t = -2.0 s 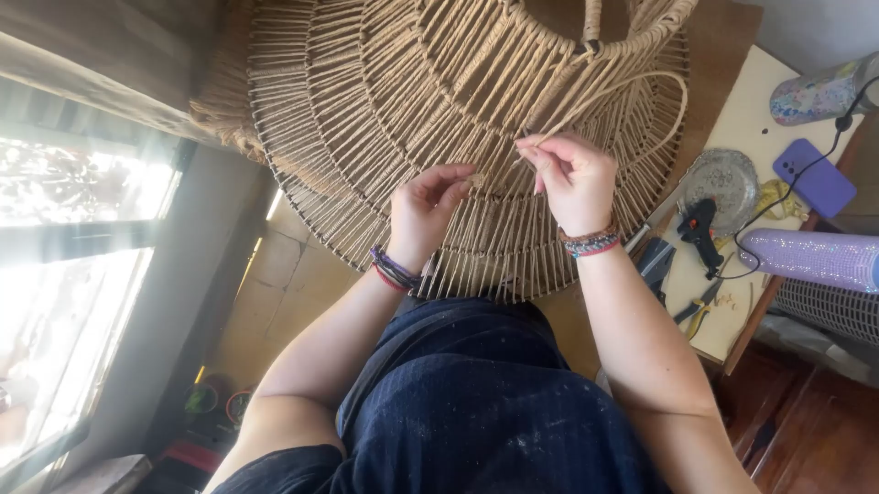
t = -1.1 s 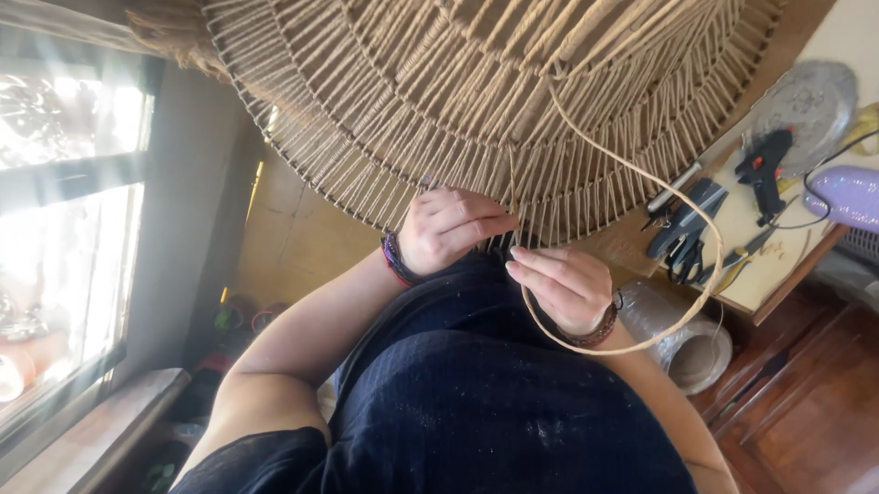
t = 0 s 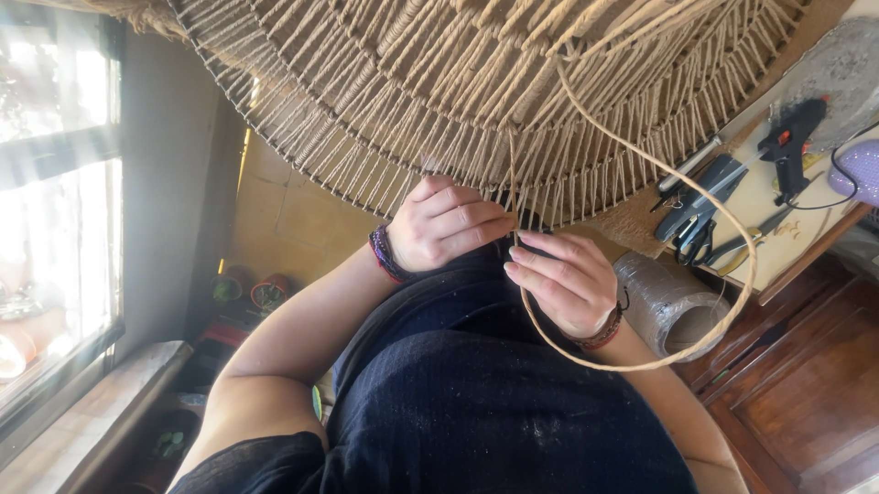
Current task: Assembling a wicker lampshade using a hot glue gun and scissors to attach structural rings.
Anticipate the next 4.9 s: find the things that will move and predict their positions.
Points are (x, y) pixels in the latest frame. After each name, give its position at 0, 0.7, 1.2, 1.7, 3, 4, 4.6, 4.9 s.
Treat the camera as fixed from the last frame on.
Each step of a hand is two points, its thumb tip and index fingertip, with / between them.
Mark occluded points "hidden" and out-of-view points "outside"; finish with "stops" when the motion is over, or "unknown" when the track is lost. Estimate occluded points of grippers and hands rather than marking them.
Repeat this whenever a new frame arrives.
tan paper cord: (749, 285) (755, 281) (758, 267) (756, 266) (634, 280) (528, 271) (593, 277) (660, 252)
small brown paper strip: (510, 220) (508, 217) (514, 219) (508, 216) (524, 218) (513, 218) (514, 211) (537, 207)
left hand: (506, 231)/(510, 227) (520, 193)/(518, 216) (530, 210)/(521, 218) (523, 177)/(536, 202) (525, 232)/(517, 206) (517, 237)/(516, 205) (524, 235)/(515, 203) (530, 244)/(522, 200)
right hand: (514, 273)/(504, 268) (517, 265)/(506, 263) (516, 258)/(510, 260) (526, 261)/(516, 264) (549, 218)/(540, 221) (507, 195)/(518, 211) (508, 212)/(519, 216) (553, 209)/(544, 205)

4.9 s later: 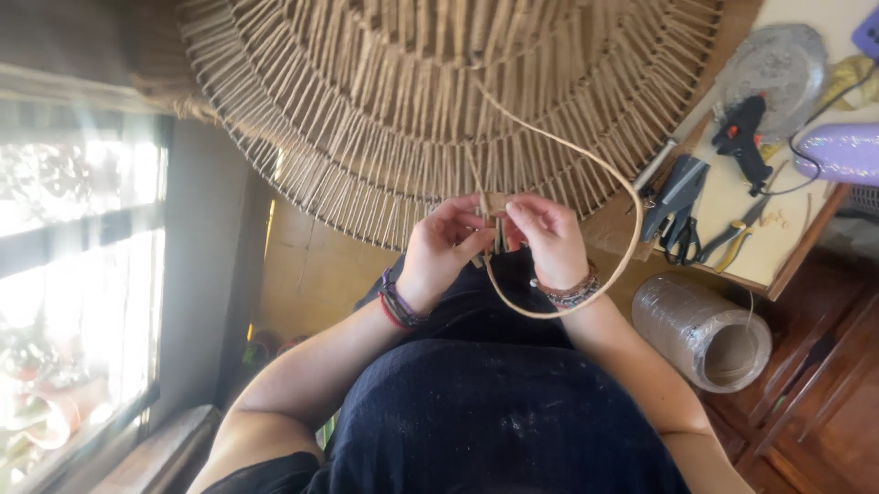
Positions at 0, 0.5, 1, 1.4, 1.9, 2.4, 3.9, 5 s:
tan paper cord: (633, 244) (471, 104) (471, 104) (471, 104) (471, 104) (697, 42) (674, 157) (621, 231)
small brown paper strip: (493, 203) (427, 126) (427, 126) (427, 126) (427, 126) (427, 126) (507, 201) (513, 199)
black-handled scissors: (683, 233) (683, 233) (700, 210) (715, 229) (712, 190) (656, 173) (542, 278) (525, 248)
left hand: (492, 236)/(481, 200) (662, 270)/(662, 232) (778, 225)/(777, 212) (758, 224)/(764, 212) (678, 213)/(685, 192) (460, 136)/(466, 123) (496, 208)/(488, 197) (505, 216)/(493, 190)
right hand: (509, 204)/(502, 203) (674, 230)/(672, 223) (692, 234)/(714, 217) (696, 249)/(717, 239) (651, 222)/(674, 193) (572, 183)/(605, 167) (491, 265)/(514, 257) (517, 272)/(518, 253)

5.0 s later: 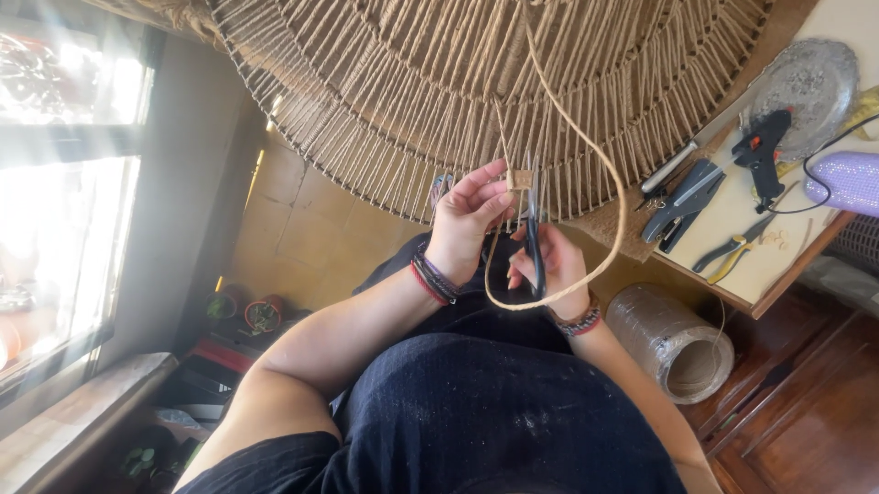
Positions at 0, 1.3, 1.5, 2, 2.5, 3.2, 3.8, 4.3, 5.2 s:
tan paper cord: (621, 233) (633, 227) (638, 232) (636, 233) (611, 235) (626, 214) (638, 203) (642, 212) (623, 224)
small brown paper strip: (519, 180) (521, 179) (522, 179) (517, 178) (513, 179) (521, 164) (531, 166) (524, 167) (513, 179)
black-handled scissors: (533, 226) (538, 233) (525, 222) (522, 213) (522, 213) (657, 182) (653, 190) stops
black and orange hot glue gun: (761, 151) (761, 151) (761, 151) (761, 151) (761, 151) (761, 151) (754, 133) (855, 150) (596, 192)
left hand: (511, 194)/(502, 165) (518, 192)/(512, 173) (516, 193)/(510, 174) (519, 193)/(511, 173) (517, 192)/(510, 173) (528, 175)/(520, 156) (532, 173)/(523, 155) (528, 182)/(521, 165) (511, 192)/(508, 173)
right hand: (512, 256)/(516, 237) (519, 258)/(517, 239) (503, 249)/(508, 232) (502, 240)/(510, 225) (497, 239)/(506, 227) (622, 204)/(641, 203) (742, 166)/(768, 146) (848, 165)/(811, 183) (603, 206)/(605, 193)

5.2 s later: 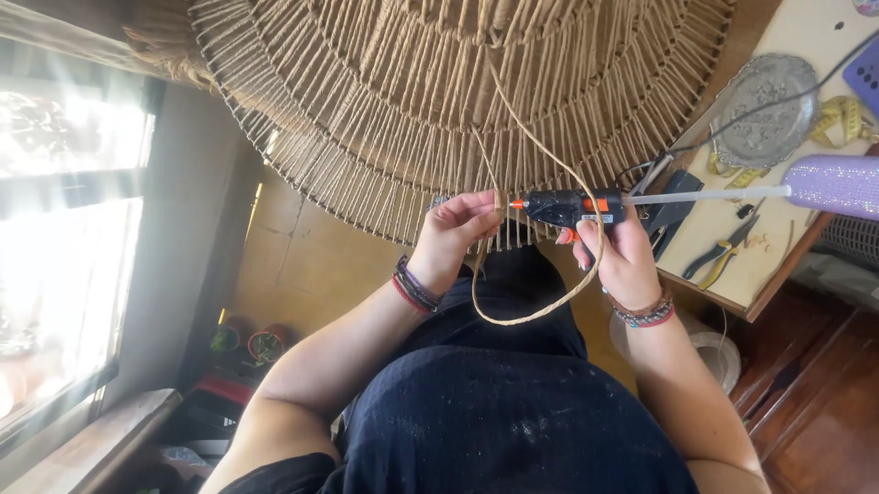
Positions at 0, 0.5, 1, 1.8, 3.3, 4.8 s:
tan paper cord: (600, 240) (598, 240) (599, 242) (615, 241) (612, 237) (570, 232)
small brown paper strip: (497, 202) (497, 201) (497, 202) hidden (477, 211) (485, 204)
black and orange hot glue gun: (574, 210) (566, 209) (568, 207) (529, 243) (559, 209) (555, 209)
left hand: (495, 214)/(492, 196) (494, 216)/(492, 198) (495, 216)/(493, 199) (494, 213)/(510, 217) (486, 219)/(477, 197) (488, 220)/(483, 199)
right hand: (583, 223)/(584, 211) (571, 223)/(575, 212) (572, 223)/(576, 213) (536, 253)/(543, 253) (559, 225)/(556, 231) (560, 222)/(565, 204)

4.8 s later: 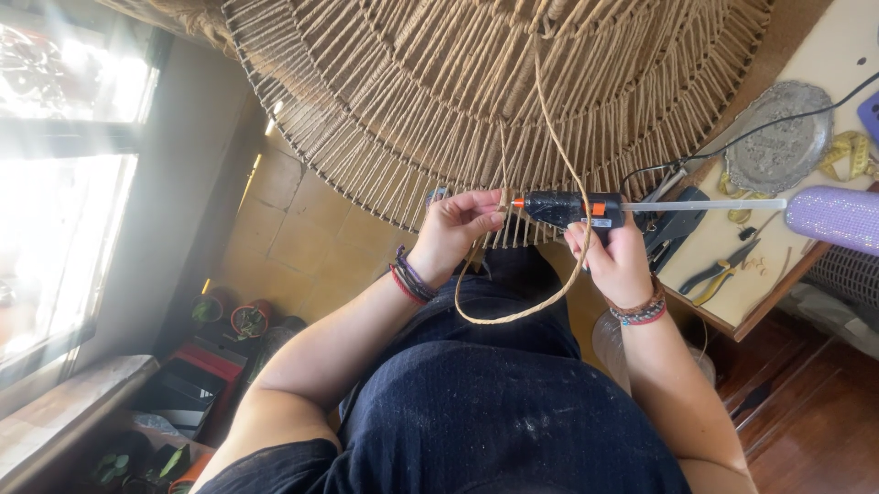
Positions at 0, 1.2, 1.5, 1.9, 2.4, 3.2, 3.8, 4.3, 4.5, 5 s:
tan paper cord: (588, 236) (724, 214) (724, 213) (707, 227) (650, 238) (628, 242) (626, 243) (628, 243) (622, 245) (629, 241)
black and orange hot glue gun: (574, 211) (560, 238) (550, 241) (572, 227) (595, 218) (570, 218) (567, 218) (569, 214) (563, 214) (571, 215)
left hand: (506, 215)/(502, 194) (601, 216)/(583, 212) (599, 233)/(588, 221) (579, 222)/(592, 167) (498, 213)/(488, 184) (501, 202)/(500, 184) stops
right hand: (576, 225)/(583, 207) (541, 246)/(562, 236) (549, 252)/(558, 234) (561, 245)/(566, 221) (564, 234)/(570, 250) (562, 230)/(554, 246) (556, 230)/(554, 253) (558, 222)/(561, 250) (555, 222)/(561, 238) (558, 225)/(553, 242)

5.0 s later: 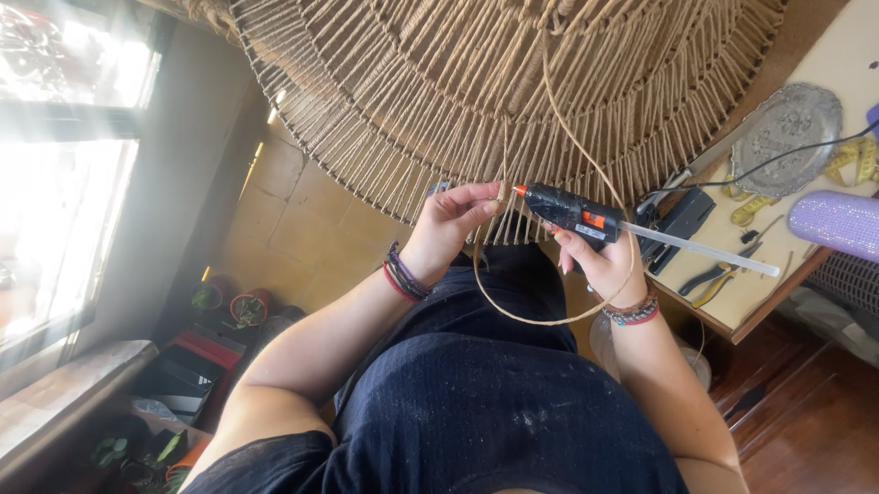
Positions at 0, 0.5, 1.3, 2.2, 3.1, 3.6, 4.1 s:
tan paper cord: (632, 244) (629, 244) (663, 244) (768, 48) stops
small brown paper strip: (501, 192) (500, 193) (501, 203) (542, 82) stops
black and orange hot glue gun: (574, 215) (570, 212) (557, 224) (465, 205) (539, 226) (541, 223) (561, 222)
left hand: (502, 202)/(503, 182) (502, 203)/(503, 183) (503, 216)/(492, 167) (485, 219)/(492, 219) (564, 256)/(556, 266) (566, 258)/(555, 271) (582, 256)/(563, 267)
right hand: (561, 225)/(555, 242) (556, 224)/(550, 243) (548, 238)/(562, 249) (553, 245)/(560, 219) (590, 257)/(596, 241) (587, 251)/(580, 275) (603, 246)/(598, 280)

